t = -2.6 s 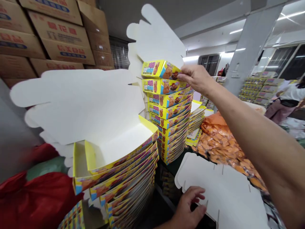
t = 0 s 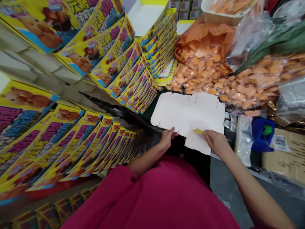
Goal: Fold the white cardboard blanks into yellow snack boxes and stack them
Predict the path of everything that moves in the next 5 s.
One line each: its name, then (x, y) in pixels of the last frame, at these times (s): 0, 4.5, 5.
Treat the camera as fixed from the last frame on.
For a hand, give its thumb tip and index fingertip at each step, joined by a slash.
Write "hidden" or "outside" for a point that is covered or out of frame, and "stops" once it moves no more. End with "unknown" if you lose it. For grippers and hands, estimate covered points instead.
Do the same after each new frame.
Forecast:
white and yellow cardboard box blank: (190, 116) (214, 113) (203, 111)
right hand: (204, 132)/(202, 136) (209, 137)/(214, 131) (199, 140)/(203, 135)

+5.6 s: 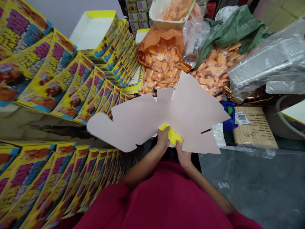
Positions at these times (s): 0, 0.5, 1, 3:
left hand: (170, 127)/(169, 125) (179, 132)/(177, 129) (178, 136)/(177, 131) (163, 137)/(163, 136)
right hand: (177, 142)/(182, 136) (178, 140)/(183, 133) (177, 142)/(180, 135) (191, 118)/(190, 116)

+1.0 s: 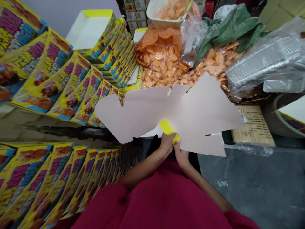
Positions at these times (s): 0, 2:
left hand: (177, 135)/(175, 131) (162, 136)/(162, 135)
right hand: (176, 142)/(178, 135) (189, 118)/(188, 115)

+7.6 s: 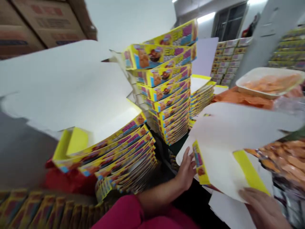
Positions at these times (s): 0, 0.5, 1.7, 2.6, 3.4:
white and yellow cardboard box blank: (184, 142) (104, 89) (126, 109) hidden hidden
white and yellow cardboard box blank: (229, 207) (229, 207) (229, 207) (231, 166) (241, 158)
left hand: (190, 157)/(190, 148) (194, 196)/(193, 177) (190, 165)/(188, 159) (213, 205)/(215, 207) (230, 175)/(226, 168)

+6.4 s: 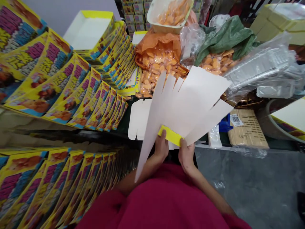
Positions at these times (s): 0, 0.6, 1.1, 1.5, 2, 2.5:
white and yellow cardboard box blank: (179, 109) (167, 123) (175, 123) (177, 120) (180, 118) (176, 126)
left hand: (165, 130)/(166, 129) (164, 130)/(161, 128) (173, 139)/(171, 136) (160, 129)/(159, 125) (159, 141)/(159, 131) (163, 144)/(162, 145)
right hand: (181, 139)/(184, 132) (175, 151)/(176, 146) (175, 147)/(177, 139) unknown

